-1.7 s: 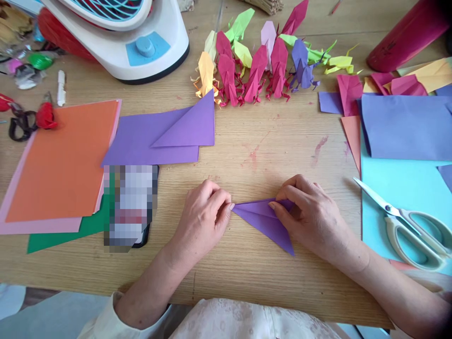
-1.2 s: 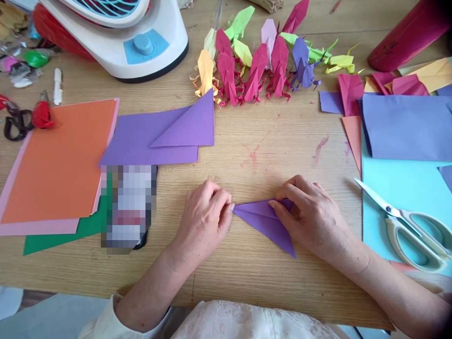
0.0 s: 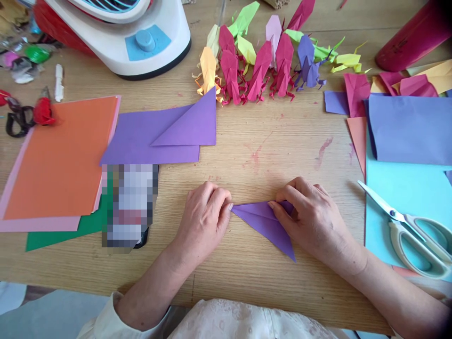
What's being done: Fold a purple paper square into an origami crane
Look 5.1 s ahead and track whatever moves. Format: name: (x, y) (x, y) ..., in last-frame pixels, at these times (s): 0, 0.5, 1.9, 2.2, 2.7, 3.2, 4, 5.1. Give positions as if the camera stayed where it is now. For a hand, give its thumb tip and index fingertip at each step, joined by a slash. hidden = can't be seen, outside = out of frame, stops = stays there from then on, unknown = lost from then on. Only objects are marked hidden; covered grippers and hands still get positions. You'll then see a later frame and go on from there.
folded purple origami paper: (270, 221) (272, 223) (271, 223) (271, 224) (268, 222) (278, 222) (279, 209) (279, 214)
left hand: (226, 203)/(230, 205) (263, 259)/(265, 221) unknown
right hand: (274, 201)/(280, 206) (274, 201)/(279, 207) (274, 202)/(279, 207) (274, 202)/(280, 206) (276, 203)/(282, 209) (288, 208)/(290, 211) (298, 206)/(307, 212) (297, 211)/(307, 216)

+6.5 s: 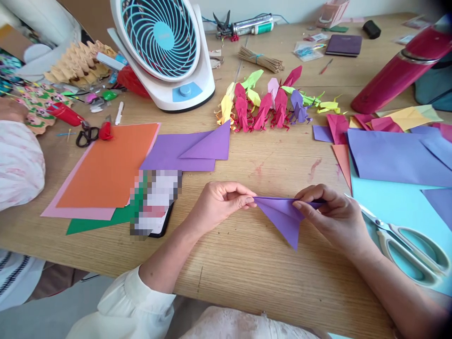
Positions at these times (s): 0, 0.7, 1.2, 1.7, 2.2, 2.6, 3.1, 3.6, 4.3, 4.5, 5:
folded purple origami paper: (283, 214) (286, 216) (289, 215) (288, 217) (287, 224) (286, 231) (288, 230) (287, 207) (285, 206) (280, 205) (285, 213)
left hand: (257, 200)/(256, 197) (255, 199)/(255, 197) (253, 197)/(257, 193) (254, 202)/(262, 204) (262, 211)/(260, 214) (275, 223)/(271, 225) (277, 221)/(271, 227) (273, 210)/(267, 217) (268, 205)/(263, 214) (266, 203)/(260, 212) (277, 211)/(269, 220)
right hand: (295, 204)/(301, 206) (296, 209)/(305, 210) (297, 206)/(306, 208) (297, 206)/(305, 206) (291, 212)/(300, 213) (287, 218)/(295, 220) (287, 216)/(295, 210) (281, 216)/(283, 191) (298, 203)/(300, 181) (302, 199)/(305, 175) (285, 214)/(288, 192)

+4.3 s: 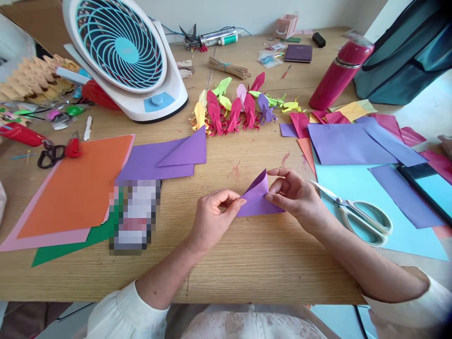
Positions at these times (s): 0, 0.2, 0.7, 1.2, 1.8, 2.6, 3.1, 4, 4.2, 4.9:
folded purple origami paper: (258, 199) (254, 198) (259, 205) (257, 203) (255, 204) (264, 198) (266, 196) (254, 206) (252, 210) (252, 209)
left hand: (243, 200)/(240, 209) (242, 198)/(238, 207) (252, 205)/(246, 214) (254, 210)/(247, 217) (246, 213)/(248, 218) (239, 205)/(239, 211) (233, 206)/(236, 209) (252, 211)/(247, 216) (253, 210)/(249, 213) (251, 206)/(247, 212)
right hand: (267, 194)/(269, 174) (270, 190)/(273, 169) (259, 205)/(260, 186) (256, 207)/(259, 192) (254, 210)/(256, 197) (268, 195)/(273, 183) (271, 192)/(276, 181) (254, 213)/(259, 210) (252, 214)/(258, 213) (252, 215)/(258, 216)

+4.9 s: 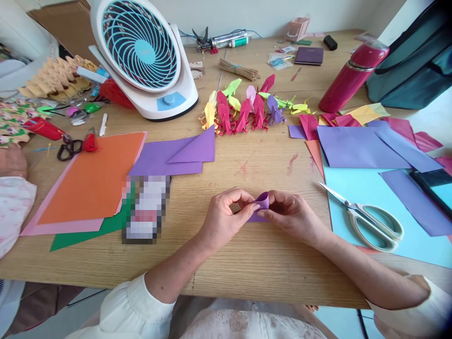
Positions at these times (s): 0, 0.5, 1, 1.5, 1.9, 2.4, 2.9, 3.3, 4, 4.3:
right hand: (259, 213)/(265, 214) (263, 210)/(265, 211) (265, 207)/(264, 210) (265, 206)/(264, 210) (262, 208)/(262, 210) stops

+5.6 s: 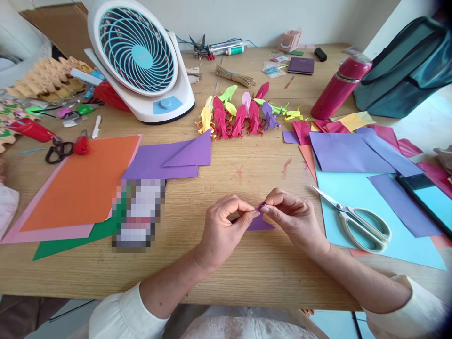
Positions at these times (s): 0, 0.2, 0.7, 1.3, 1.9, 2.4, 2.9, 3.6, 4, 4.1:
folded purple origami paper: (258, 218) (259, 219) (260, 220) (258, 220) (246, 215) (240, 227) (255, 203) (261, 204) stops
left hand: (259, 211)/(253, 219) (259, 212)/(254, 220) (261, 213)/(254, 222) (255, 207)/(251, 216) (257, 207)/(248, 211) (252, 201)/(242, 211) (247, 197)/(250, 203) (252, 211)/(245, 219) (243, 201)/(237, 207) (240, 199)/(236, 204)
right hand: (260, 212)/(265, 212) (261, 210)/(265, 211) (263, 209)/(267, 213) (273, 196)/(264, 205) (250, 218)/(259, 226) (248, 226)/(260, 233) (263, 202)/(270, 213) (255, 212)/(252, 210) (263, 204)/(263, 214) (264, 202)/(269, 216)

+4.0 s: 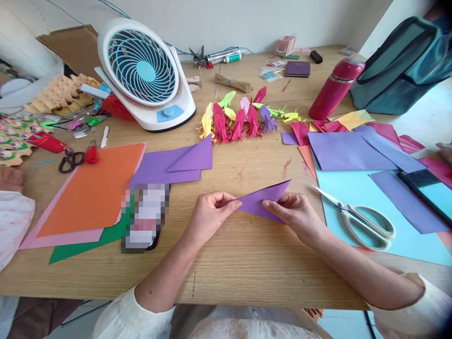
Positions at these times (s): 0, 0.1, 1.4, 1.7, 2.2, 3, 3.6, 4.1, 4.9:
folded purple origami paper: (263, 202) (263, 202) (257, 195) (253, 197) (240, 194) (246, 200) (244, 203) (228, 211) (234, 206)
left hand: (244, 202)/(239, 208) (241, 200)/(238, 205) (222, 184)/(226, 190) (233, 191)/(230, 183) (226, 192)/(222, 178) (222, 198)/(229, 196) (228, 183)/(236, 183) (233, 201)/(237, 187) (239, 210)/(232, 204)
right hand: (263, 204)/(264, 214) (264, 202)/(270, 216) (266, 198)/(273, 213) (262, 203)/(271, 218) (284, 183)/(283, 173) (267, 203)/(257, 199) (260, 217)/(246, 209) (265, 213)/(252, 212) (257, 225)/(240, 225)

